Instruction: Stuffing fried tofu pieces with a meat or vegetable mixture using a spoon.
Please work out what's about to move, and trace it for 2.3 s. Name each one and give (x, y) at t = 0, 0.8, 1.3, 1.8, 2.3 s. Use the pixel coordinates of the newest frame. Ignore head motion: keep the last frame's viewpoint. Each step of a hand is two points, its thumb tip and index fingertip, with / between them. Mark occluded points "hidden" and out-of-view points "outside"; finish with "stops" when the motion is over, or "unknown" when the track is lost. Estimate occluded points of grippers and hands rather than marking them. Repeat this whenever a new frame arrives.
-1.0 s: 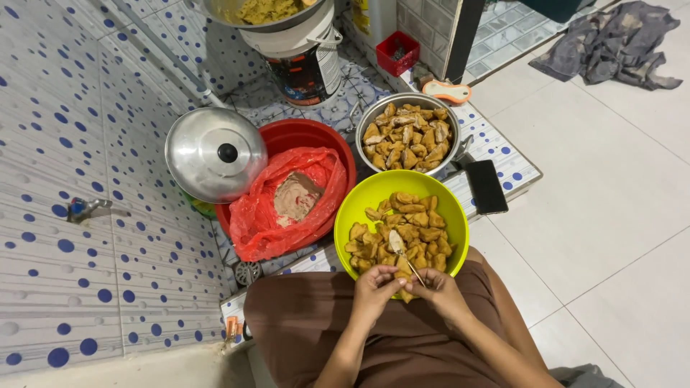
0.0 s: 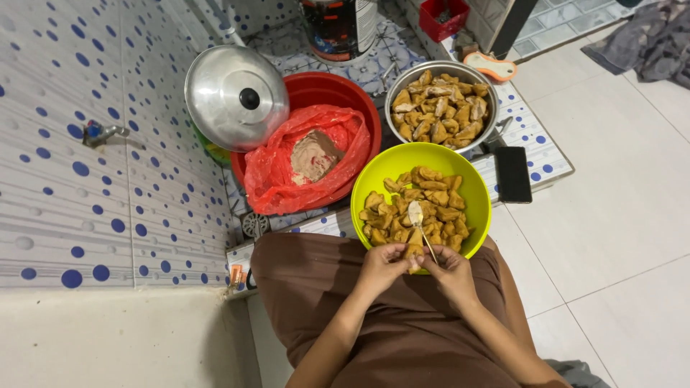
metal spoon: (422, 231) (405, 222) (353, 188) (313, 165) (335, 177)
fried tofu piece: (414, 254) (403, 255) (357, 214) (314, 188) (310, 187)
left hand: (414, 264)/(410, 249) (396, 252)/(398, 244) (353, 211)/(354, 206) (313, 192)/(310, 188) (308, 190)/(305, 184)
right hand: (417, 260)/(422, 251) (411, 256)/(415, 241) (367, 213)/(366, 198) (324, 176)/(329, 165) (341, 168)/(345, 167)

